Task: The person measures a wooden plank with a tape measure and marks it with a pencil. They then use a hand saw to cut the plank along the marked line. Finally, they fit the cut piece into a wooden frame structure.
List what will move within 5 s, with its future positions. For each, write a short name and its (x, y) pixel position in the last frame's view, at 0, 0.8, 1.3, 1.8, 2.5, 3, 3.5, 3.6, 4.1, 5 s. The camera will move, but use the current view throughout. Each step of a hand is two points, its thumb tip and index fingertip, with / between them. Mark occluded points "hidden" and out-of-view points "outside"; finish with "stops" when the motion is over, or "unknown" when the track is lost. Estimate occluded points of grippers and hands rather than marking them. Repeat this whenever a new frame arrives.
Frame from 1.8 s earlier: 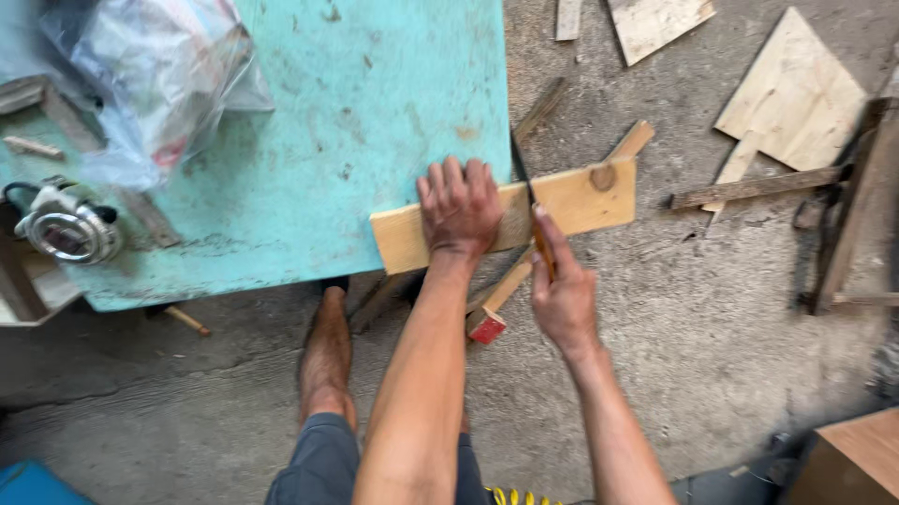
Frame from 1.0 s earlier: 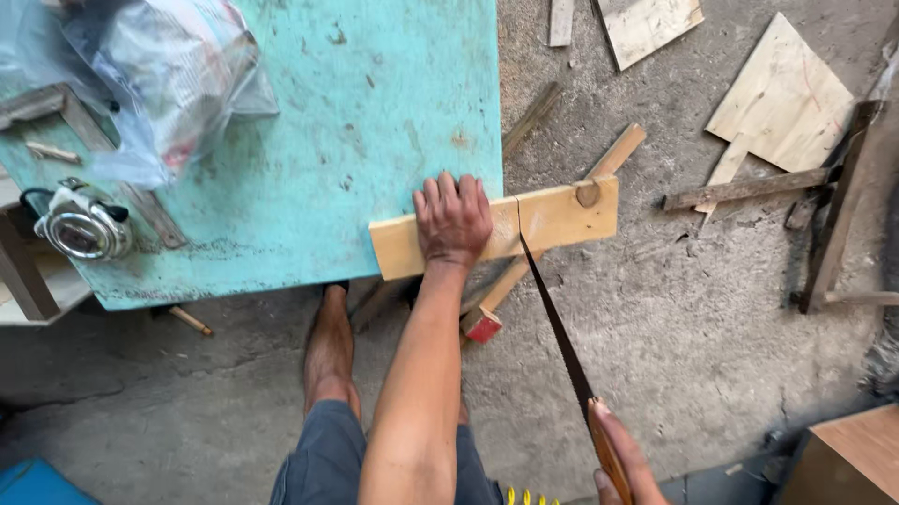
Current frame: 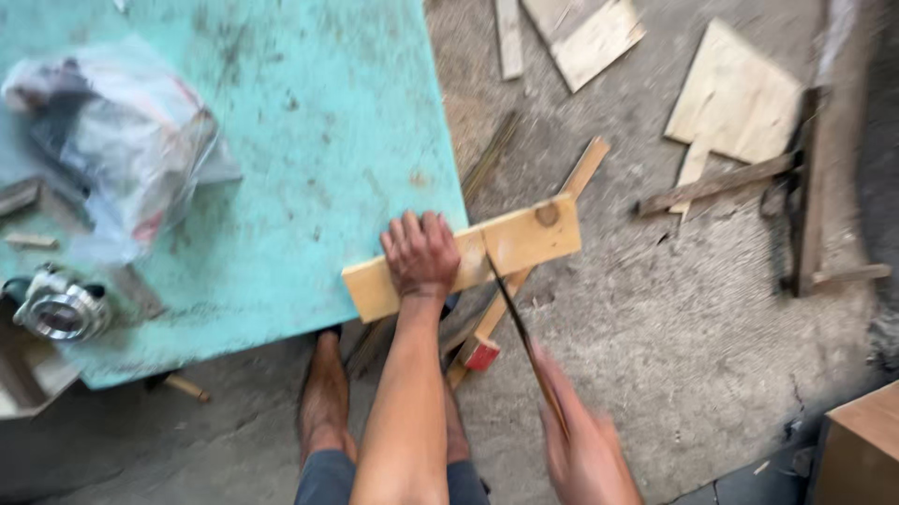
hand saw with orange handle: (525, 337) (485, 235) (492, 246) (504, 260) (546, 367) (540, 351) (520, 309) (486, 252) stops
light wooden plank: (452, 261) (452, 251) (458, 261) (465, 252) (464, 234) (461, 243) (460, 243) (459, 257) (455, 245) (457, 253)
right hand: (546, 389)/(538, 338) (506, 300)/(506, 255) (506, 315)/(511, 268) (512, 315)/(515, 269) (542, 387)/(541, 334) (537, 375)/(538, 308) (527, 353)/(529, 297) (509, 315)/(507, 265) (509, 326)/(509, 277) (516, 351)/(511, 308)

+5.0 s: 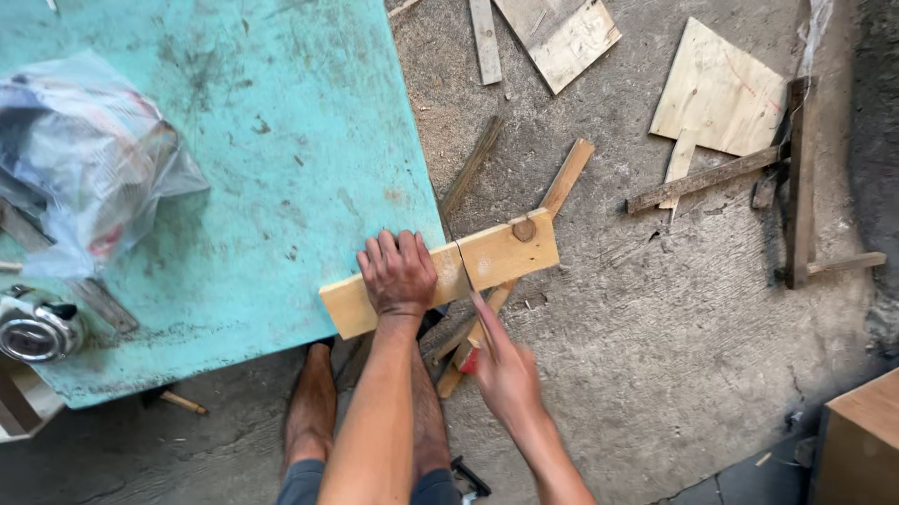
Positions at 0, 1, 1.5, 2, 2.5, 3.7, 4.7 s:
hand saw with orange handle: (468, 278) (469, 270) (474, 308) (498, 360) (481, 335) (484, 303) (357, 237)
light wooden plank: (435, 275) (433, 260) (426, 276) (420, 263) (384, 284) (383, 281) (195, 494)
left hand: (418, 233)/(408, 245) (420, 235)/(408, 243) (415, 231)/(403, 243) (410, 222)/(399, 235) (408, 221)/(397, 233) (398, 213)/(388, 225) (233, 487)/(111, 464)
right hand: (499, 368)/(492, 325) (479, 362)/(478, 315) (493, 380)/(494, 329) (518, 432)/(506, 385) (497, 390)/(494, 337) (504, 379)/(505, 326) (373, 342)/(363, 294)

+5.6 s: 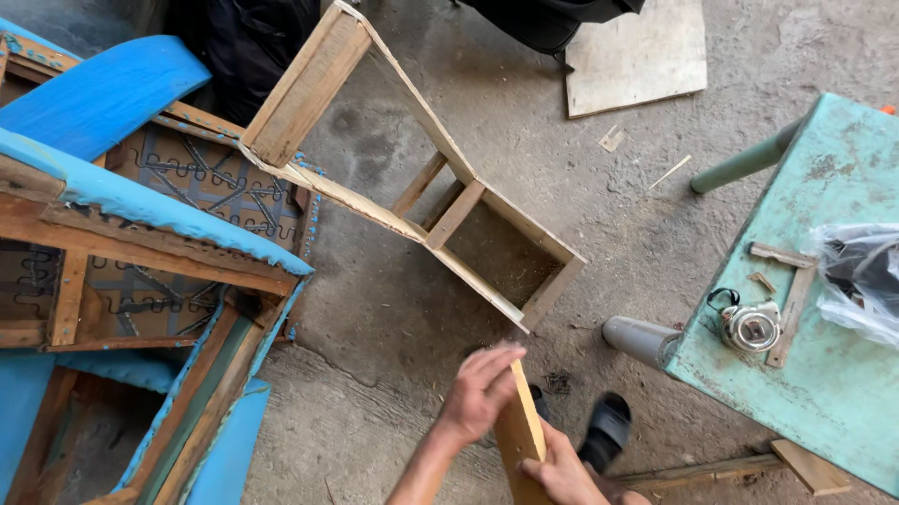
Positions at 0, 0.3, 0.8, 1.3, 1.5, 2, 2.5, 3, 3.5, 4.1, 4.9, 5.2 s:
light wooden plank: (521, 428) (496, 387) (539, 311) (484, 238) (485, 204) (518, 233) (529, 258) (529, 258) (515, 223) (470, 191) (483, 175) (483, 175)
left hand: (492, 367)/(493, 344) (460, 326)/(464, 321) (532, 294)/(512, 253) (487, 225)/(485, 208) (480, 214)/(481, 185) (451, 236)/(461, 220) (529, 237)/(521, 237) (543, 231)/(538, 241) (507, 220)/(502, 211) (428, 215)/(434, 196) (502, 162)/(493, 151) (500, 157)/(491, 152)
right hand: (519, 465)/(515, 412) (516, 418)/(515, 370) (539, 357)/(538, 325) (471, 252)/(506, 228) (469, 216)/(505, 211) (500, 218)/(545, 240) (509, 251)/(560, 263) (509, 247)/(556, 258) (501, 223)/(528, 236) (459, 187)/(490, 196) (454, 185)/(487, 188) (452, 187)/(487, 188)

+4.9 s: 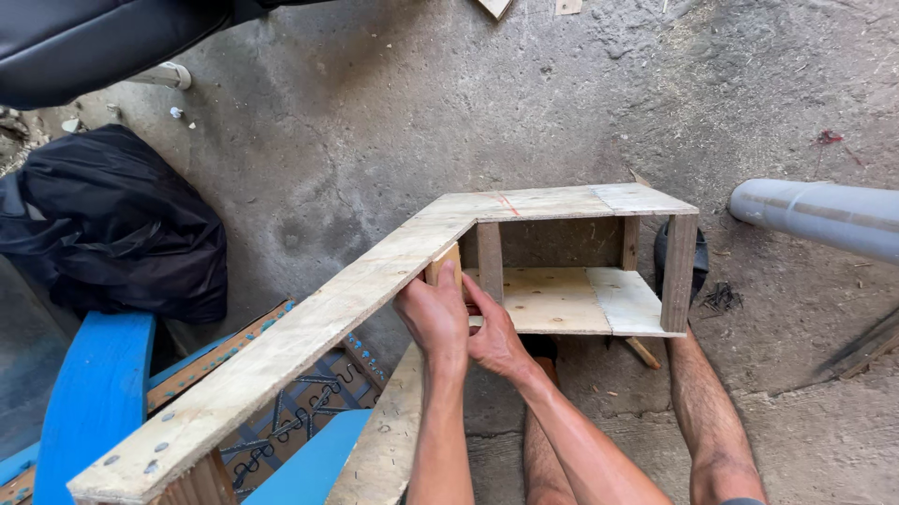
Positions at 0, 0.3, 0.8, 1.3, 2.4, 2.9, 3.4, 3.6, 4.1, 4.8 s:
light wooden plank: (445, 288) (446, 287) (447, 304) (439, 315) (458, 286) (465, 280) (467, 282) (472, 291) (452, 320) (427, 357)
left hand: (449, 261)/(425, 255) (441, 261)/(424, 259) (449, 271)/(427, 269) (454, 349)/(428, 335) (473, 316)/(444, 295) (479, 315)/(454, 297) (483, 309)/(457, 290) (500, 334)/(458, 308) outside outside
right hand: (434, 339)/(460, 268) (435, 342)/(460, 271) (438, 345)/(460, 271) (441, 378)/(457, 303) (461, 340)/(474, 287) (466, 336)/(478, 284) (470, 337)/(482, 282) (463, 339)/(484, 274) (438, 342)/(465, 277) (406, 388)/(438, 299)

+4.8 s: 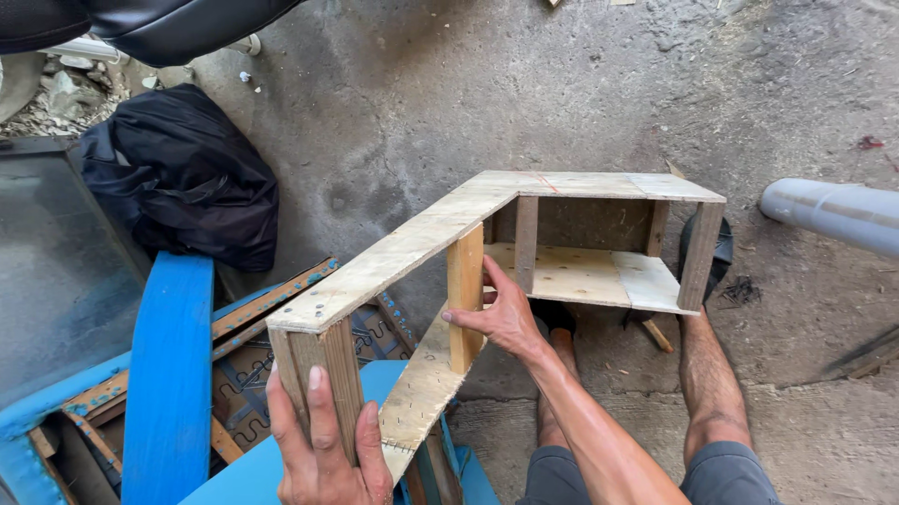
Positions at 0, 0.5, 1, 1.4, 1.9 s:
light wooden plank: (465, 297) (445, 331) (442, 373) (407, 365) (414, 354)
left hand: (371, 406)/(316, 370) (376, 401)/(325, 363) (371, 396)/(322, 359) (370, 396)/(318, 358) (404, 501)/(300, 427)
right hand: (446, 317)/(478, 251) (425, 356)/(460, 273) (423, 391)/(444, 303) (377, 386)/(411, 294) (385, 382)/(416, 290)

